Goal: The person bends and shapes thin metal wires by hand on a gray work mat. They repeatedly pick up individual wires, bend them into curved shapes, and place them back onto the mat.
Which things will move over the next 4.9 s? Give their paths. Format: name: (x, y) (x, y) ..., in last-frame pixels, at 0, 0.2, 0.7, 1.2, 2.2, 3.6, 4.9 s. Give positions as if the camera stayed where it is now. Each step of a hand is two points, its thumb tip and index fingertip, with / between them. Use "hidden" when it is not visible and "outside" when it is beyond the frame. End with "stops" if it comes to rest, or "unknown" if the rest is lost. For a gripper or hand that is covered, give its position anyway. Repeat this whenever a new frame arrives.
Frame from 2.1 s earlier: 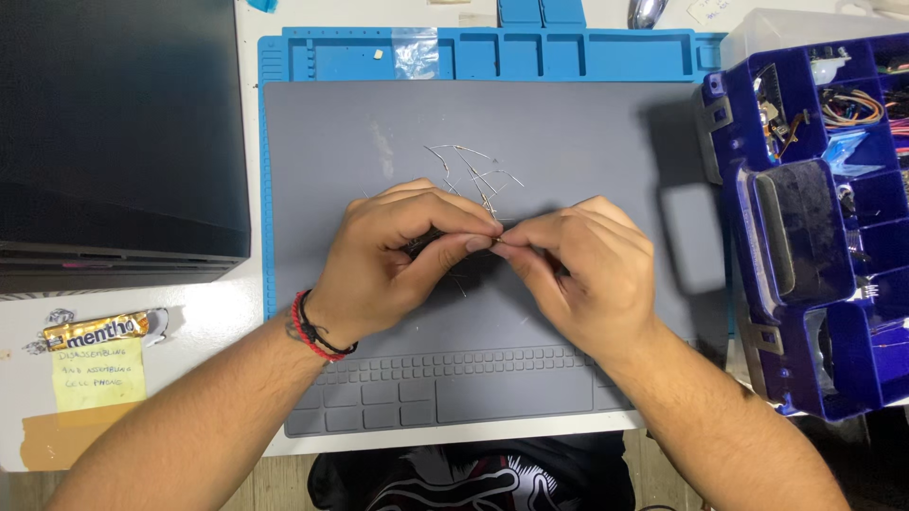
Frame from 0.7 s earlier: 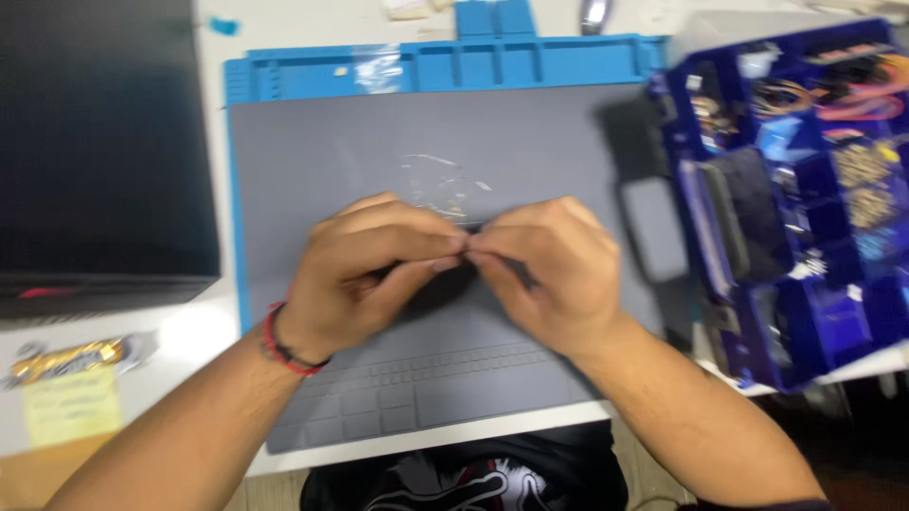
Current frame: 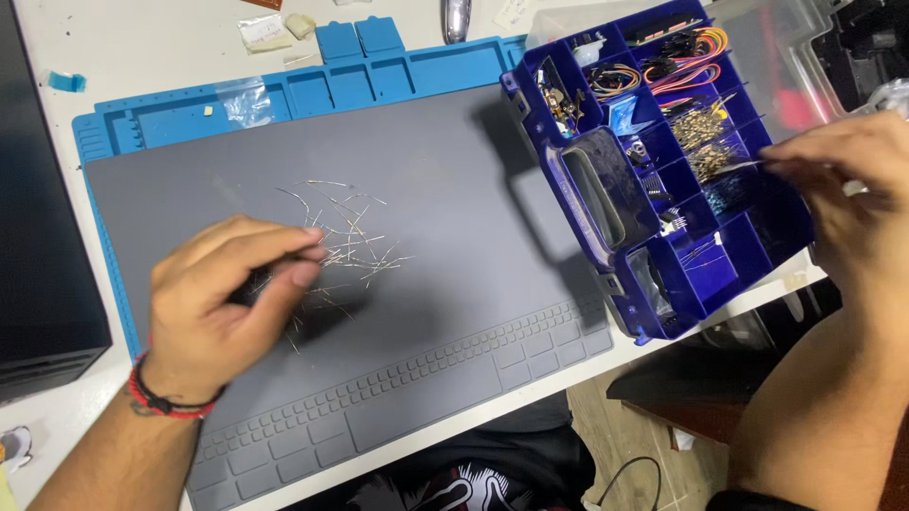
thin wire resistor: (385, 264) (385, 264) (385, 264) (387, 269) (387, 273) (382, 290) (373, 292)
left hand: (316, 260)/(317, 240) (293, 238)/(305, 226) (253, 236)/(275, 225) (358, 295)/(355, 257) (336, 275)/(343, 274) (343, 284)/(341, 290) (357, 301)/(360, 289)
right hand: (776, 154)/(774, 155) (797, 158)/(810, 114) (394, 283)/(384, 258) (382, 269)/(392, 267) (368, 271)/(386, 273) (366, 293)/(379, 294) (368, 291)/(378, 284)

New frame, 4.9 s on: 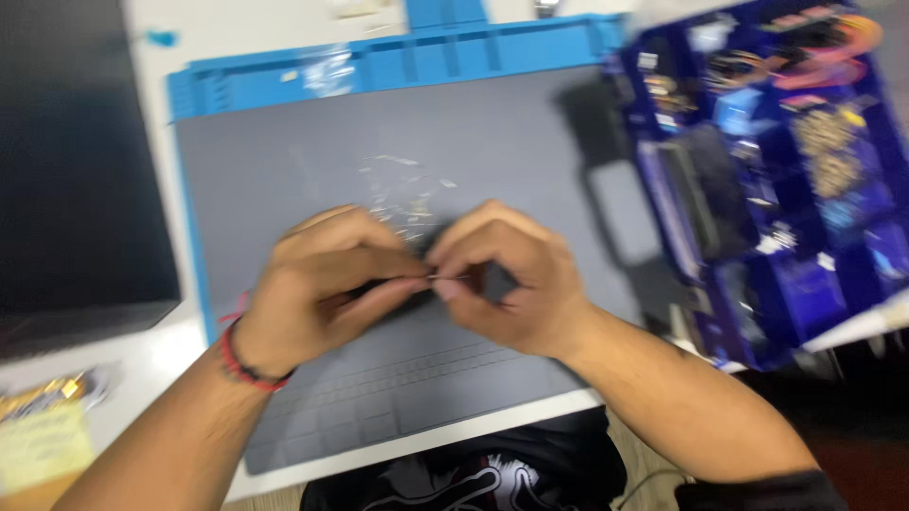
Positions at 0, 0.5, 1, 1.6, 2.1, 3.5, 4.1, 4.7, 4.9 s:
thin wire resistor: hidden (419, 201) (419, 201) (419, 201) (430, 212) (421, 235) (422, 239) stops
left hand: (422, 288)/(427, 275) (427, 277)/(426, 274) (376, 218)/(364, 244) (380, 229)/(369, 252) (402, 234)/(399, 233) (400, 239)/(406, 239) (407, 239)/(405, 240) (414, 243)/(413, 242) (418, 243)/(417, 234)
right hand: (436, 279)/(447, 274) outside (871, 229)/(879, 180) (439, 228)/(416, 212) (466, 219)/(453, 221) (448, 224)/(436, 221) (442, 230)/(436, 226) (443, 229)/(441, 224) (440, 225)/(443, 222)

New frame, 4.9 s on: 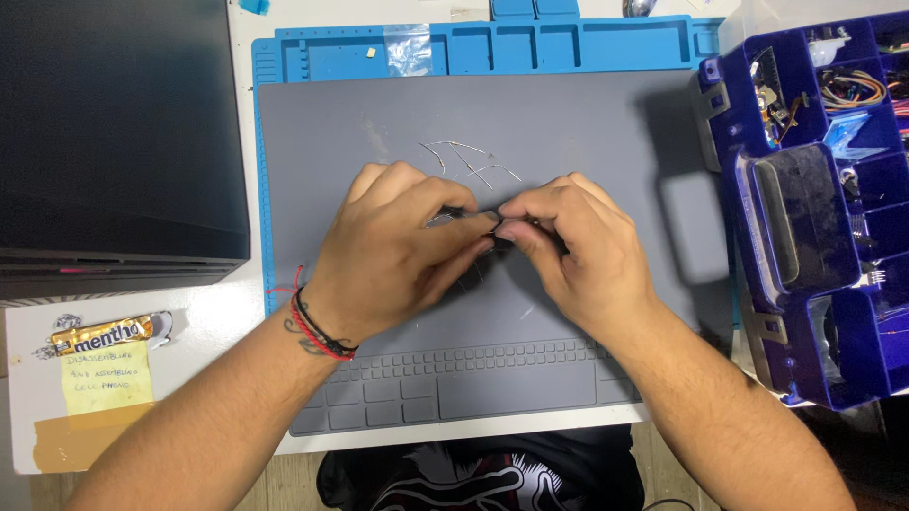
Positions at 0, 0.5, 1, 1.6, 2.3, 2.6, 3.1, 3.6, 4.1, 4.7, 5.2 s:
thin wire resistor: hidden hidden hidden hidden hidden (487, 219) (492, 219) (500, 202) (494, 219) (497, 229) (499, 229)
left hand: (489, 233)/(489, 224) (473, 218)/(476, 202) (491, 244)/(494, 244) (476, 223)/(473, 228) (487, 237)/(484, 238) (454, 193)/(451, 195) (467, 205)/(458, 196) (470, 204)/(473, 195) (484, 226)/(483, 223) (491, 239)/(490, 236) (486, 234)/(486, 235)
right hand: (509, 218)/(515, 215) (519, 218)/(541, 196) (504, 230)/(526, 215) (500, 226)/(505, 220) (487, 240)/(502, 229) (517, 212)/(514, 193) (514, 213)/(519, 215) (518, 209)/(513, 202) (507, 222)/(505, 217) (507, 225)/(508, 222) (517, 219)/(517, 216)

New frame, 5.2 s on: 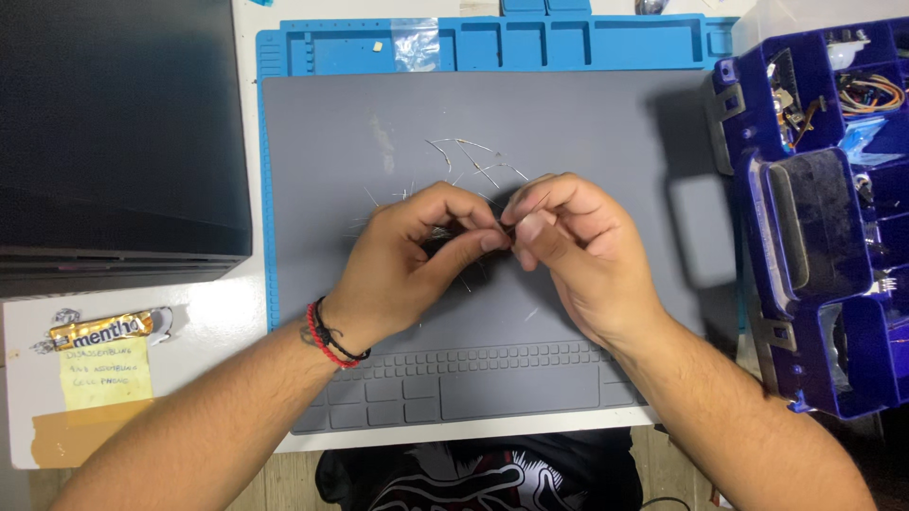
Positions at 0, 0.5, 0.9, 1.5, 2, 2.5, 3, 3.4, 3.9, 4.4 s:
thin wire resistor: (507, 231) (499, 224) (505, 226) (501, 222) (493, 213) (485, 207) hidden hidden hidden hidden
thin wire resistor: hidden hidden hidden hidden hidden hidden (480, 220) (500, 210) (506, 208) (500, 228)
left hand: (494, 236)/(494, 236) (492, 231)/(501, 203) (489, 223)/(495, 228) (482, 221)/(491, 222) (475, 215)/(482, 211) (467, 209)/(471, 206) (444, 187)/(444, 180) (467, 204)/(478, 188) (473, 208)/(463, 195) (483, 221)/(496, 227)
right hand: (525, 221)/(526, 218) (513, 228)/(511, 220) (505, 235)/(517, 219) (502, 236)/(517, 222) (503, 241)/(509, 231) (500, 238)/(506, 235) (506, 228)/(502, 206) (519, 197)/(539, 217) (528, 219)/(525, 223) (515, 230)/(513, 231)

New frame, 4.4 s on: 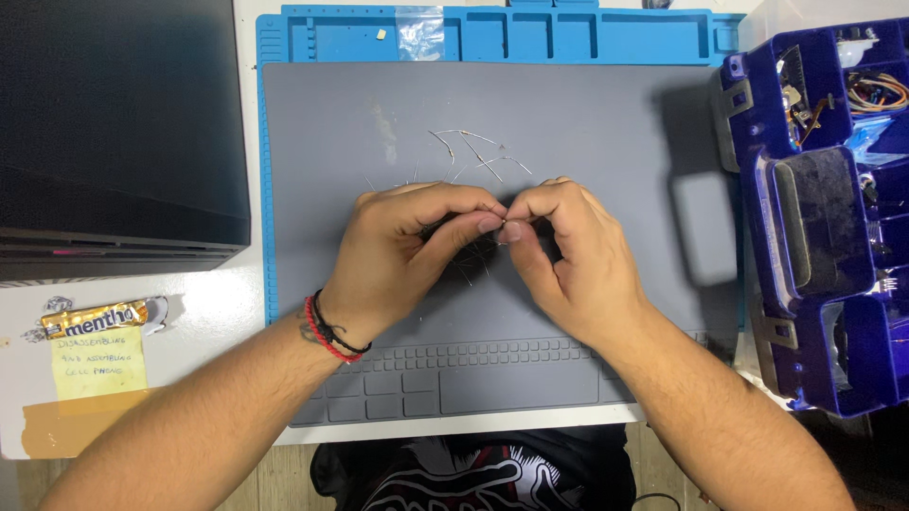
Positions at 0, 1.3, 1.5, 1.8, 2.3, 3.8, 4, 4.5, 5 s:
thin wire resistor: hidden hidden hidden hidden hidden (498, 243) (498, 243) (498, 243) (512, 220)
left hand: (488, 214)/(501, 220) (477, 205)/(489, 209) (479, 202)/(492, 200) (483, 207)/(496, 204) (497, 226)/(500, 215) (451, 186)/(477, 202) (490, 222)/(490, 209) (462, 211)/(485, 208) (467, 198)/(473, 221)
right hand: (519, 224)/(517, 224) (503, 217)/(512, 220) (500, 220)/(510, 213) (504, 218)/(510, 221) (492, 225)/(495, 230) outside (816, 335)/(803, 279) (535, 239)/(531, 255) (553, 227)/(556, 226)

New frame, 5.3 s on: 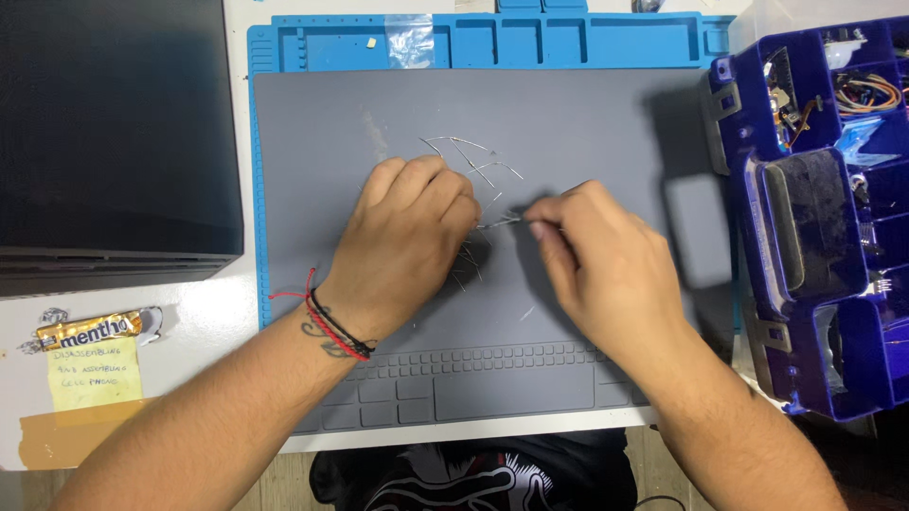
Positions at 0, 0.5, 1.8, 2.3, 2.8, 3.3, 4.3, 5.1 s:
thin wire resistor: (504, 221) (510, 232) (505, 242) (506, 250) (504, 247) (504, 254) (574, 260) hidden
left hand: (451, 201)/(459, 221) (495, 229)/(500, 220) (486, 233)/(495, 242) (489, 239)/(497, 246) (496, 243)/(493, 248) (495, 247)/(492, 251) (490, 255)/(481, 218) (415, 218)/(469, 203)
right hand: (544, 230)/(536, 216) (523, 236)/(529, 217) (515, 243)/(520, 239) (512, 248)/(529, 249) (509, 247)/(529, 246) (514, 245)/(531, 255) (605, 268)/(605, 280) (838, 288)/(815, 277)

